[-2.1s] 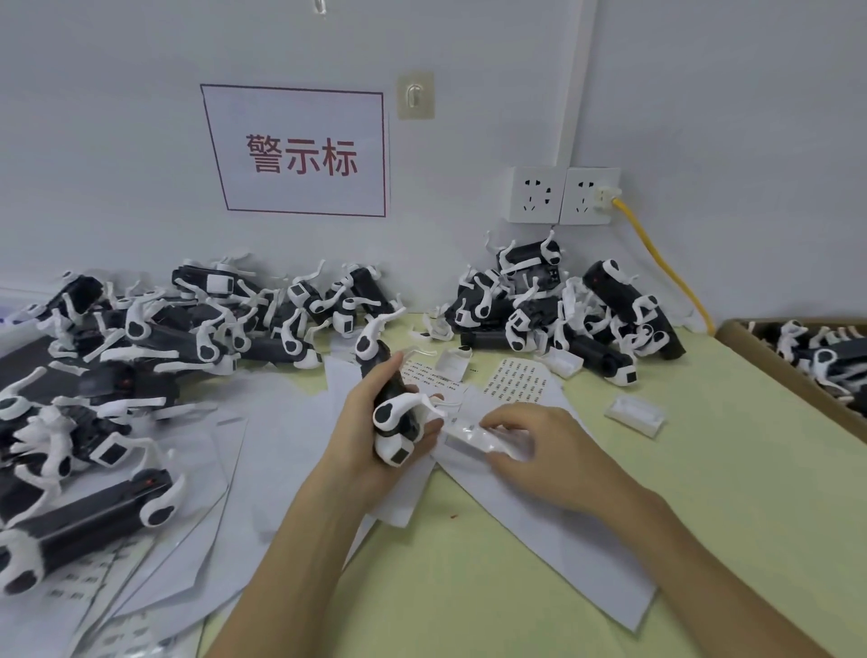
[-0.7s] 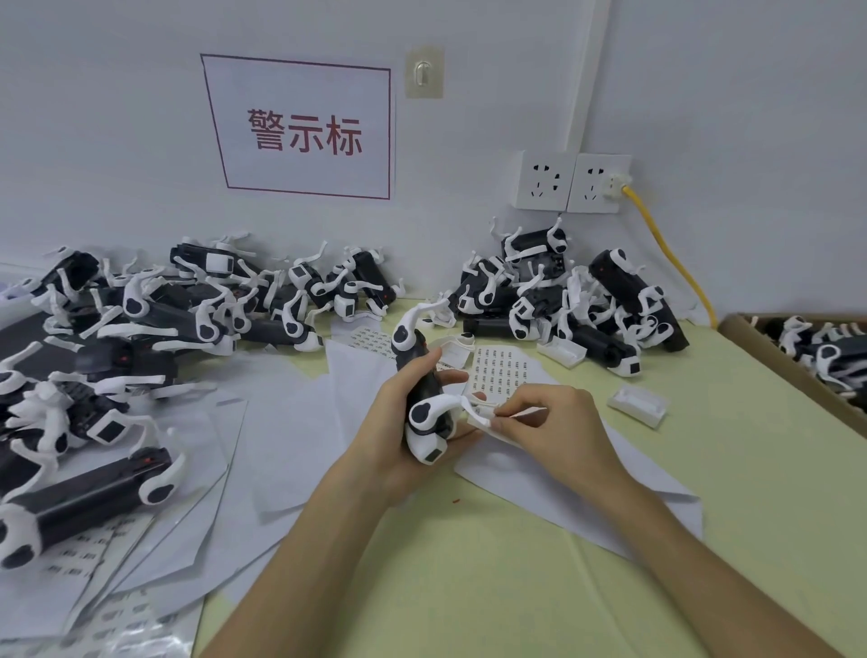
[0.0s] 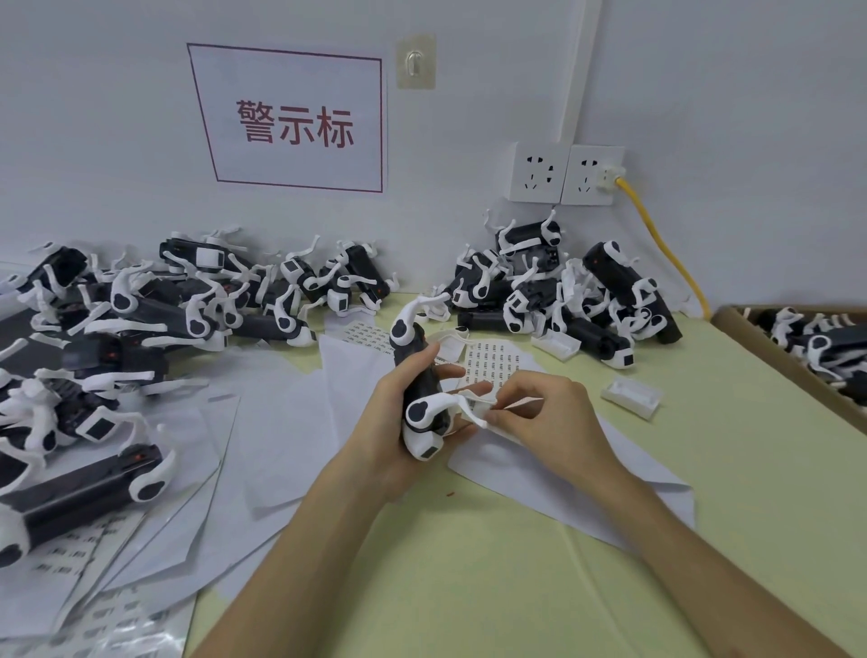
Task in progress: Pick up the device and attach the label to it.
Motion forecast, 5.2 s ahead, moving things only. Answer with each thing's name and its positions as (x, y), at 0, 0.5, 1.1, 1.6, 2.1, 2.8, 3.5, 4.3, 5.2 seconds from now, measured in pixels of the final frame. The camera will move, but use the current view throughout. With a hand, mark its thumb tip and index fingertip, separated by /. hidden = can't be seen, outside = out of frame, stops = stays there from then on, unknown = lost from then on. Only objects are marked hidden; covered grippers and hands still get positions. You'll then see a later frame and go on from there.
black and white robot dog toy: (419, 384) (412, 381) (368, 354) (364, 352) (400, 355) (423, 369) (471, 385) (476, 390) (477, 393)
white paper sheet: (573, 480) (567, 488) (567, 501) stops
small warning label: hidden hidden (463, 368) (477, 387) (481, 388) (508, 364) (494, 368) stops
left hand: (446, 349)/(466, 380) (435, 341)/(455, 374) (373, 314)/(421, 332) (370, 309)/(419, 327) (423, 326)/(458, 343) (471, 344)/(460, 371) (459, 350)/(497, 361) (472, 362)/(493, 360) (483, 367)/(492, 351)
right hand: (485, 416)/(497, 416) (516, 414)/(494, 412) (505, 402)/(466, 371) (498, 396)/(481, 392) (486, 397)/(484, 389) (509, 373)/(511, 372) (500, 367)/(494, 372) (500, 372)/(496, 376) (499, 371)/(500, 377)

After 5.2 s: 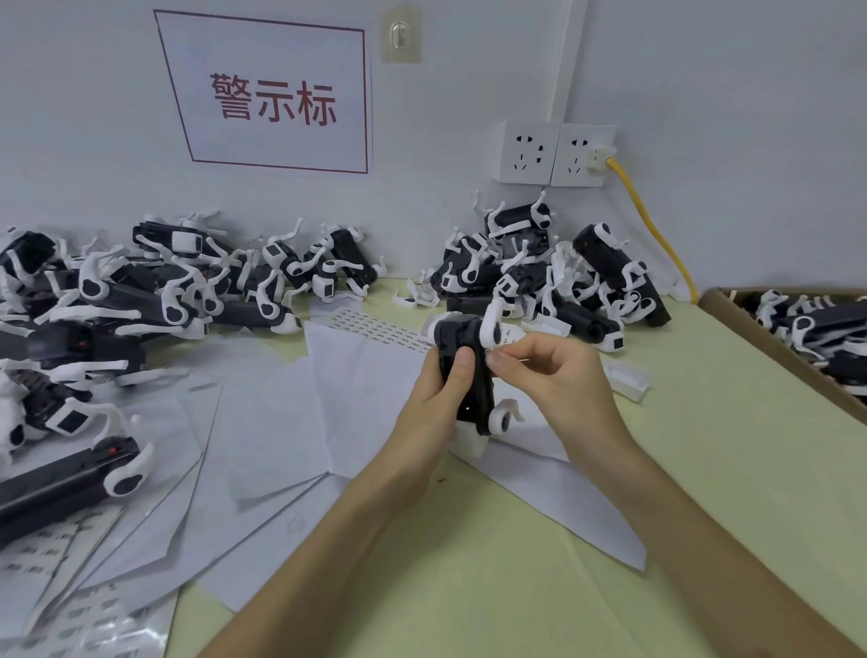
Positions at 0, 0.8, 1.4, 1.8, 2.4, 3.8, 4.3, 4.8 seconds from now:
black and white robot dog toy: (467, 377) (471, 382) (474, 392) (474, 393) (471, 393) (482, 393) stops
small warning label: (488, 355) (480, 355) hidden hidden hidden (496, 371) stops
left hand: (474, 350)/(482, 334) (459, 338)/(509, 365) (467, 338)/(516, 381) (465, 338)/(510, 406) (467, 342)/(517, 389) (474, 343)/(497, 389) stops
right hand: (490, 355)/(491, 360) (498, 340)/(490, 366) (475, 355)/(497, 383) (487, 362)/(496, 389) (481, 363)/(501, 390) (493, 371)/(515, 395) stops

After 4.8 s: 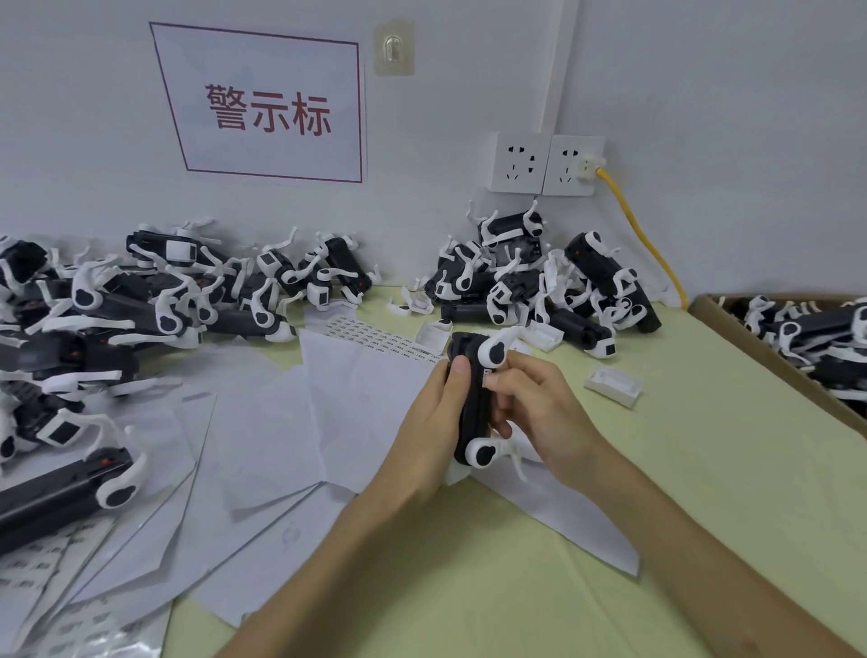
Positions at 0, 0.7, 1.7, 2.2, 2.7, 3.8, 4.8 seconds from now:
black and white robot dog toy: (473, 399) (471, 399) (484, 417) (597, 322) outside hidden hidden
black and white robot dog toy: (80, 358) (80, 358) (80, 358) (80, 358) (80, 358) (80, 358) (10, 382)
left hand: (468, 354)/(491, 393) (467, 353)/(493, 385) (491, 425)/(509, 440) (407, 341)/(433, 359) (428, 365)/(449, 393) (426, 359)/(437, 352) (99, 304)/(72, 264)
right hand: (484, 379)/(502, 401) (485, 392)/(502, 402) (496, 384)/(474, 364) (620, 326)/(618, 324) (757, 289)/(714, 267) (495, 408)/(486, 375) (494, 406)/(485, 372)

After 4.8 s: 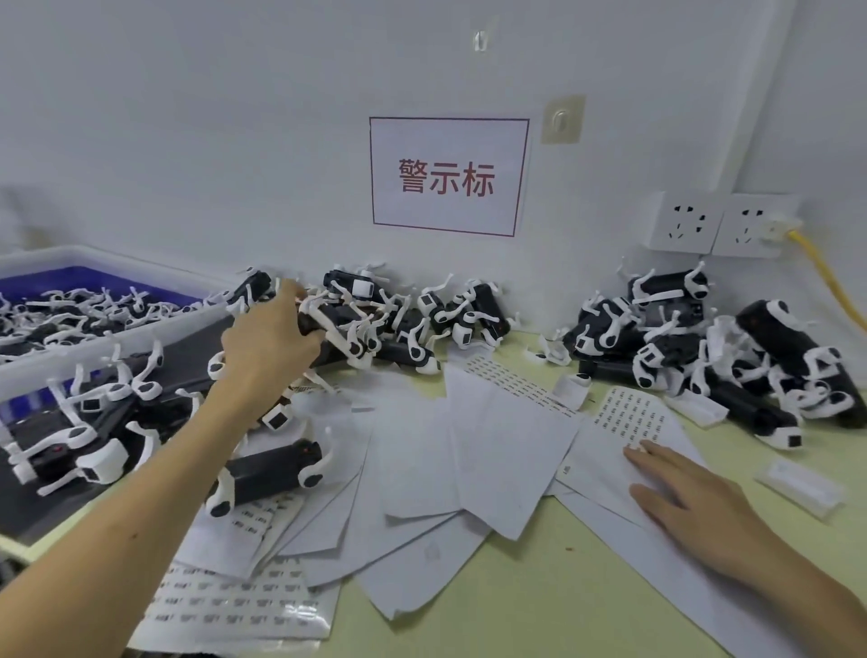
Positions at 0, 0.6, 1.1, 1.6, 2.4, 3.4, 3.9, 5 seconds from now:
black and white robot dog toy: (264, 380) (530, 347) (646, 440) (668, 456) (623, 467) (526, 408) (540, 425) (554, 433)
white paper sheet: (677, 570) (677, 570) (677, 570) (677, 570) (677, 570) (677, 570) (709, 564) (757, 581)
left hand: (317, 329)/(305, 298) (525, 357)/(503, 316) (615, 464)/(633, 431) (640, 461)/(666, 463) (644, 457)/(655, 466) (528, 378)/(535, 419) (548, 394)/(557, 411) (556, 407)/(590, 430)
right hand: (637, 478)/(628, 439) (632, 479)/(625, 440) (668, 414)/(639, 407) (684, 403)/(657, 378) (652, 422)/(624, 403) (631, 480)/(634, 432) (603, 483)/(600, 437) (610, 471)/(613, 475)

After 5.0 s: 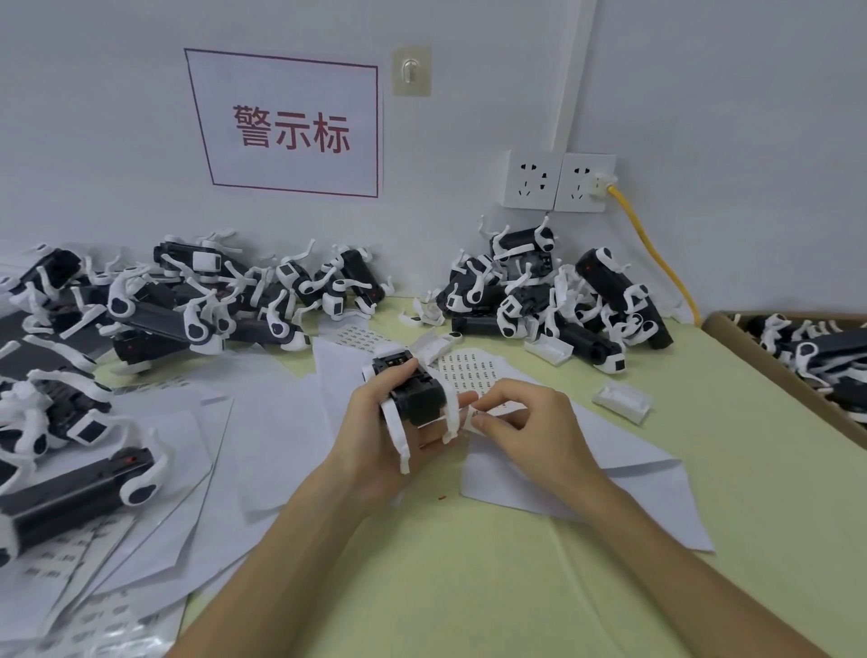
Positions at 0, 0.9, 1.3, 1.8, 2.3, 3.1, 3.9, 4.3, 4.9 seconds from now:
black and white robot dog toy: (410, 389) (403, 389) (376, 370) (370, 365) (372, 365) (392, 370) (426, 361) (472, 325) (475, 381)
white paper sheet: (589, 486) (578, 486) (554, 481) stops
small warning label: hidden hidden (462, 376) (460, 380) (481, 368) hidden hidden hidden hidden
left hand: (418, 363)/(453, 381) (412, 361)/(446, 383) (389, 343)/(416, 363) (380, 332)/(406, 351) (386, 335)/(415, 356) (401, 340)/(429, 359) (433, 343)/(475, 377) (419, 383)/(441, 387) (443, 352)/(493, 393)
right hand: (475, 417)/(477, 420) (490, 427)/(477, 422) (507, 418)/(464, 383) (494, 414)/(463, 382) (493, 392)/(478, 369) (491, 391)/(485, 391) (459, 405)/(503, 318) (514, 348)/(545, 309) (535, 355)/(511, 329)

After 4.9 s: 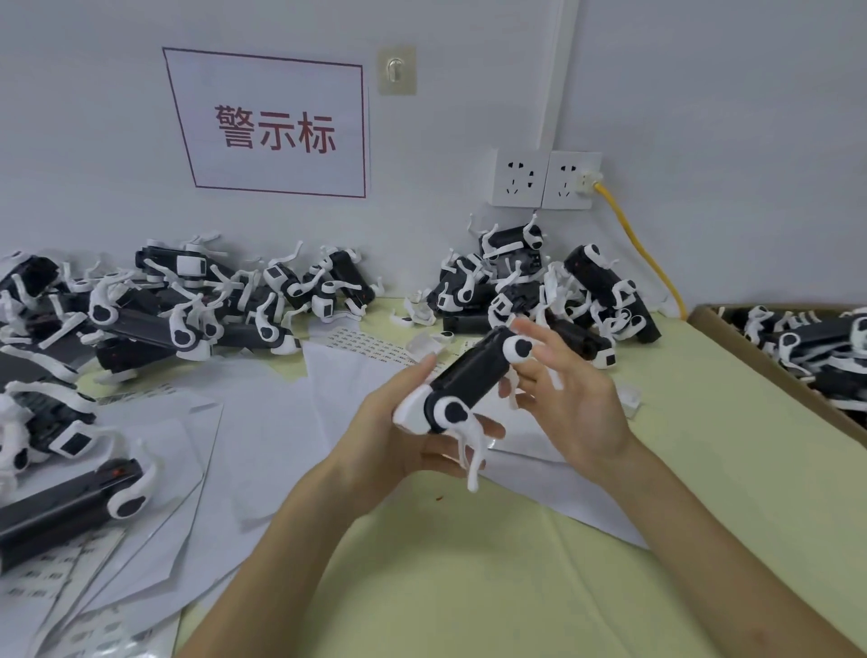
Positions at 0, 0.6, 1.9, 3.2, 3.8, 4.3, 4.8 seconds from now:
black and white robot dog toy: (470, 380) (471, 404) (455, 393) (455, 393) (456, 392) (461, 396) (474, 409)
left hand: (437, 352)/(488, 391) (473, 402)/(500, 417) (469, 395)/(473, 377) (471, 396)/(472, 369) (474, 399)/(474, 375) (460, 377)/(494, 391) (467, 383)/(507, 412)
right hand: (529, 353)/(504, 327) (520, 340)/(486, 342) (482, 367)/(479, 374) (485, 366)/(482, 376) (489, 372)/(487, 384) (489, 357)/(504, 406) (480, 368)/(497, 404)

